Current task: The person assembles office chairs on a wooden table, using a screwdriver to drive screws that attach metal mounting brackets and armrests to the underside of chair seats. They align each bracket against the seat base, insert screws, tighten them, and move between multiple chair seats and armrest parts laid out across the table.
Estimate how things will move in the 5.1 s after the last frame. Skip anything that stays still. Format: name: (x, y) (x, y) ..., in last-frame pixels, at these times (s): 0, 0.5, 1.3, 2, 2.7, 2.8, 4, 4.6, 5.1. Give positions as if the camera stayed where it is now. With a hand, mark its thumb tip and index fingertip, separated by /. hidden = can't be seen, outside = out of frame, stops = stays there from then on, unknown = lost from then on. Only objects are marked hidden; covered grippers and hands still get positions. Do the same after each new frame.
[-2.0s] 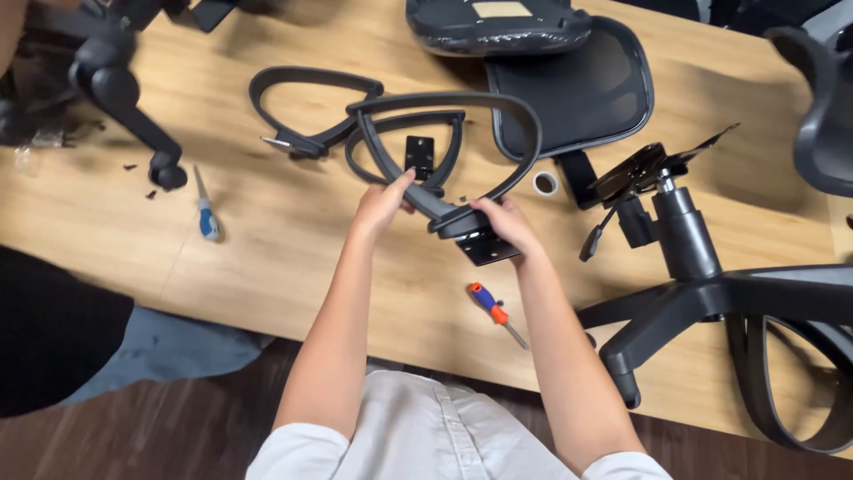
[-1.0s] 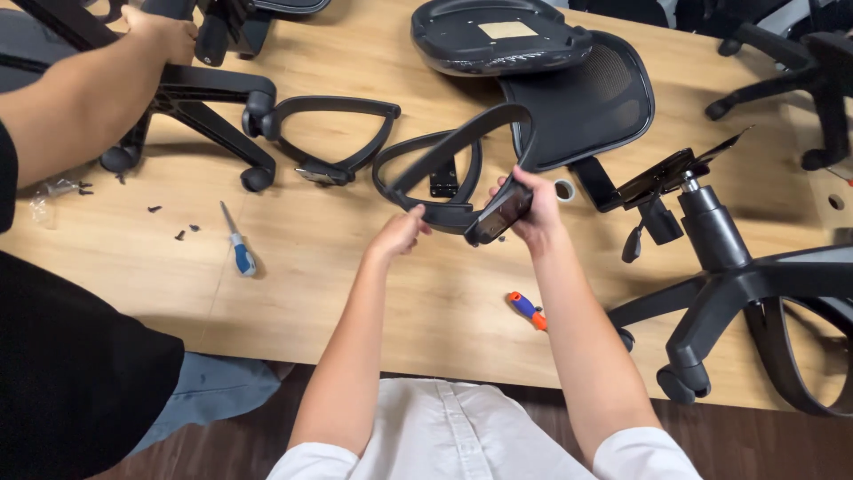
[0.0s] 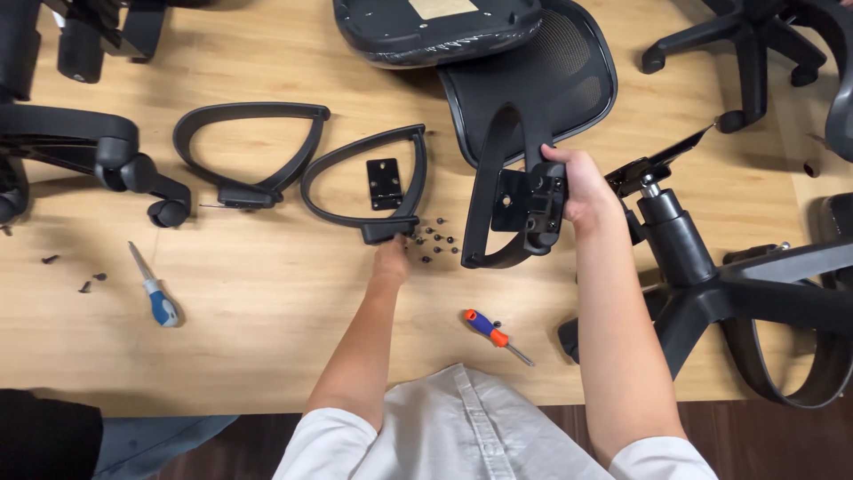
black loop armrest with metal bracket: (509, 193) (505, 198) (496, 211) (496, 213) (495, 211) (495, 212) (495, 216) stops
left hand: (404, 247)/(408, 240) (402, 244)/(403, 239) (393, 243)/(396, 244) (403, 263)/(397, 242) (426, 265)/(426, 262) (426, 267)/(425, 261) (495, 331)/(489, 327) (447, 297)/(452, 293) (433, 276)/(438, 274)
right hand: (545, 146)/(535, 158) (525, 158)/(513, 168) (514, 168)/(506, 177) (511, 170)/(502, 179) (509, 169)/(501, 180) (511, 168)/(502, 178) (510, 173)/(501, 180) stops

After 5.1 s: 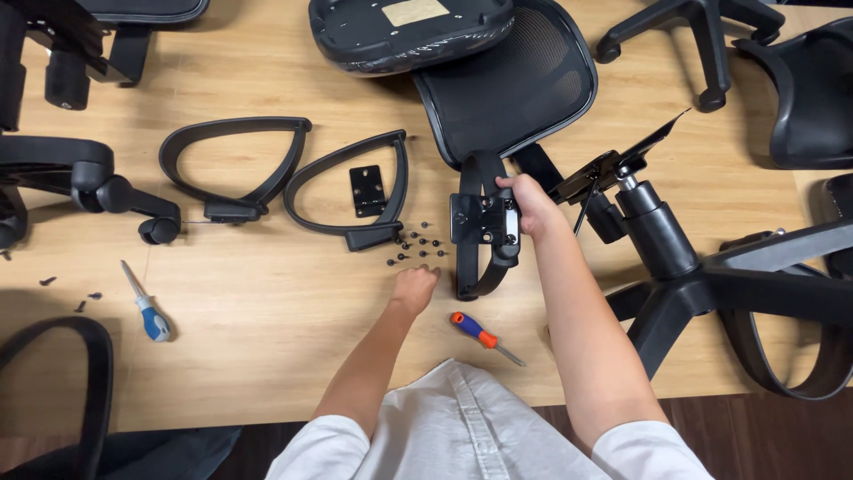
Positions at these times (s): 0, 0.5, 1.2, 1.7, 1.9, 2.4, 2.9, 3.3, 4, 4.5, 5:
black loop armrest with metal bracket: (484, 223) (486, 195) (422, 199) (428, 196) (430, 212) (404, 271) (388, 278) (409, 265) stops
orange and blue screwdriver: (485, 337) (485, 337) (502, 322) (518, 268) (573, 214) (474, 264) (418, 245) (431, 236) (428, 226) (422, 234) (422, 234)
left hand: (425, 280)/(431, 279) (495, 253)/(501, 234) (442, 254)/(432, 233) (454, 251)/(443, 228) (460, 260)/(449, 244) (435, 304)/(428, 284) (417, 302)/(406, 293) (438, 288)/(424, 278) stops
right hand: (499, 179)/(492, 185) (509, 145)/(505, 146) (466, 310)/(482, 284) (498, 247)/(507, 245) (586, 168)/(584, 163) (490, 172)/(504, 194) (422, 173)/(428, 191) (416, 178)/(434, 201) (414, 171)/(429, 193) (401, 185)/(418, 201) (407, 172)/(414, 186)

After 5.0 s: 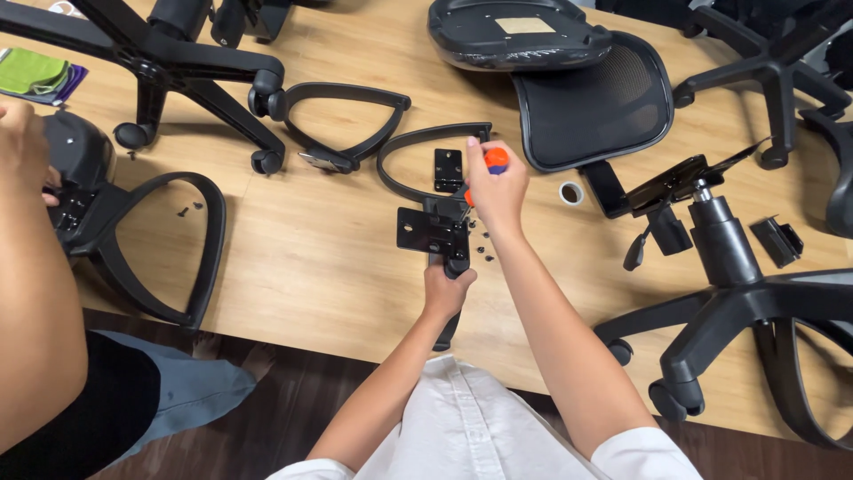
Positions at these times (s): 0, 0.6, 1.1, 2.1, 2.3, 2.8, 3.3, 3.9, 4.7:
right hand: (470, 142)/(473, 158) (461, 151)/(486, 157) (480, 142)/(492, 167) (459, 154)/(480, 155) (451, 173)/(488, 161) (461, 184)/(473, 168) (466, 180)/(474, 166) (473, 169)/(479, 155) (482, 169)/(482, 153)

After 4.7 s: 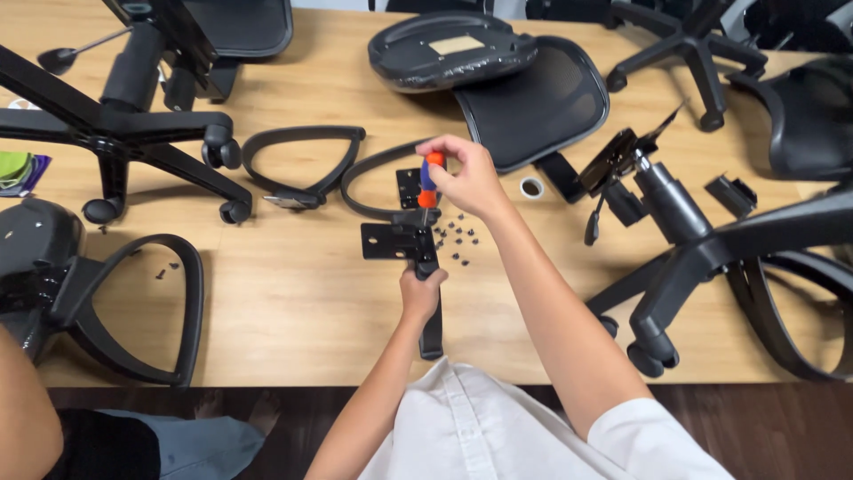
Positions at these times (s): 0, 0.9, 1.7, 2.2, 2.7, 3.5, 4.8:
left hand: (443, 271)/(434, 267) (433, 265)/(429, 267) (435, 264)/(426, 267) (434, 265)/(428, 269) (436, 266)/(429, 269) (425, 247)/(426, 260) (424, 248)/(427, 262)
right hand: (426, 167)/(424, 152) (407, 174)/(420, 156) (400, 164)/(403, 144) (405, 166)/(404, 145) (411, 167)/(408, 144) (411, 166)/(418, 144) (414, 161)/(440, 141)

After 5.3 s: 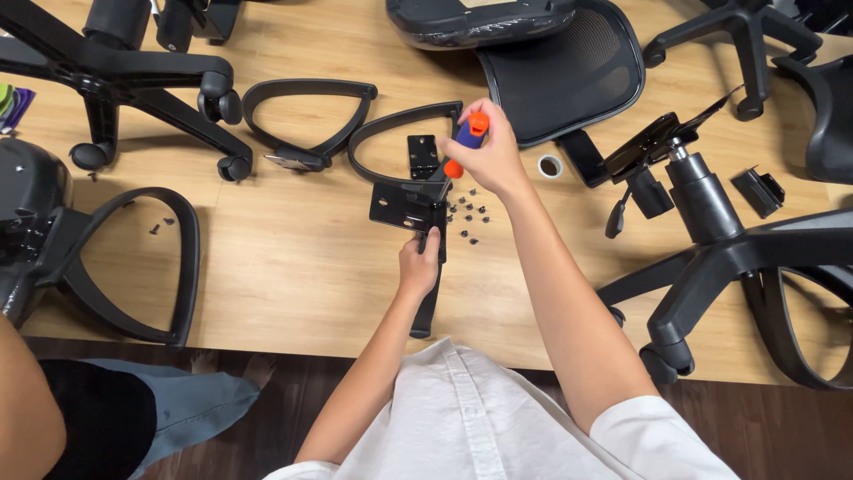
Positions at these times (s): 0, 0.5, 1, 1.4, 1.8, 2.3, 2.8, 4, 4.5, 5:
orange and blue screwdriver: (458, 157) (455, 157) (461, 153) (472, 161) (455, 195) (456, 195) (458, 193) (469, 194) (527, 206) (525, 250)
small black screw: hidden hidden hidden hidden hidden hidden hidden (445, 196) (505, 244) (510, 254)
right hand: (443, 143)/(464, 123) (448, 156)/(453, 120) (442, 161)/(450, 140) (452, 176)/(457, 168) (441, 213)/(443, 197) (439, 213)/(441, 196) (437, 211)/(439, 200) (446, 200)/(442, 191) (505, 192)/(511, 201) (500, 256)/(520, 262)

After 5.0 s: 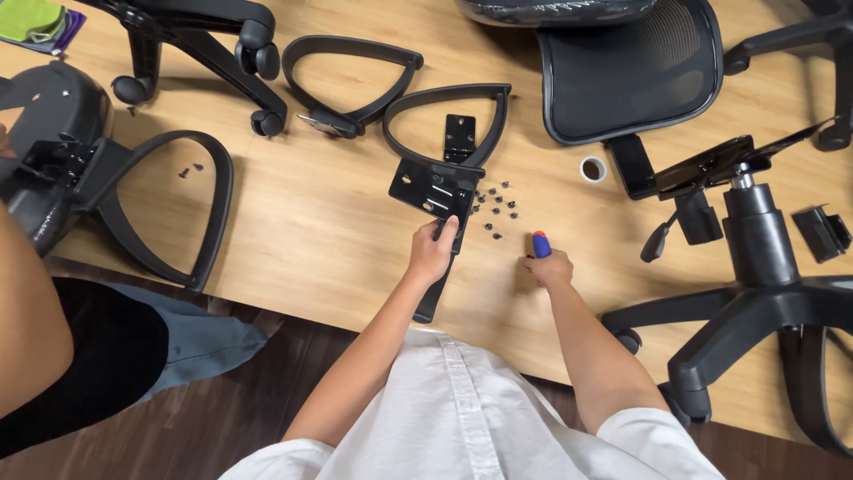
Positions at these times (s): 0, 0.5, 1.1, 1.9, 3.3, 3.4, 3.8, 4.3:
orange and blue screwdriver: (544, 256) (542, 241) (530, 233) (519, 224) (484, 181) (476, 181) (475, 188) (487, 189)
right hand: (517, 257)/(536, 267) (516, 247)/(540, 240) (512, 233)/(523, 232) (511, 235)/(521, 231) (464, 159)/(480, 173) (456, 161)/(467, 169) (470, 150)/(481, 159) (481, 139)/(494, 169)

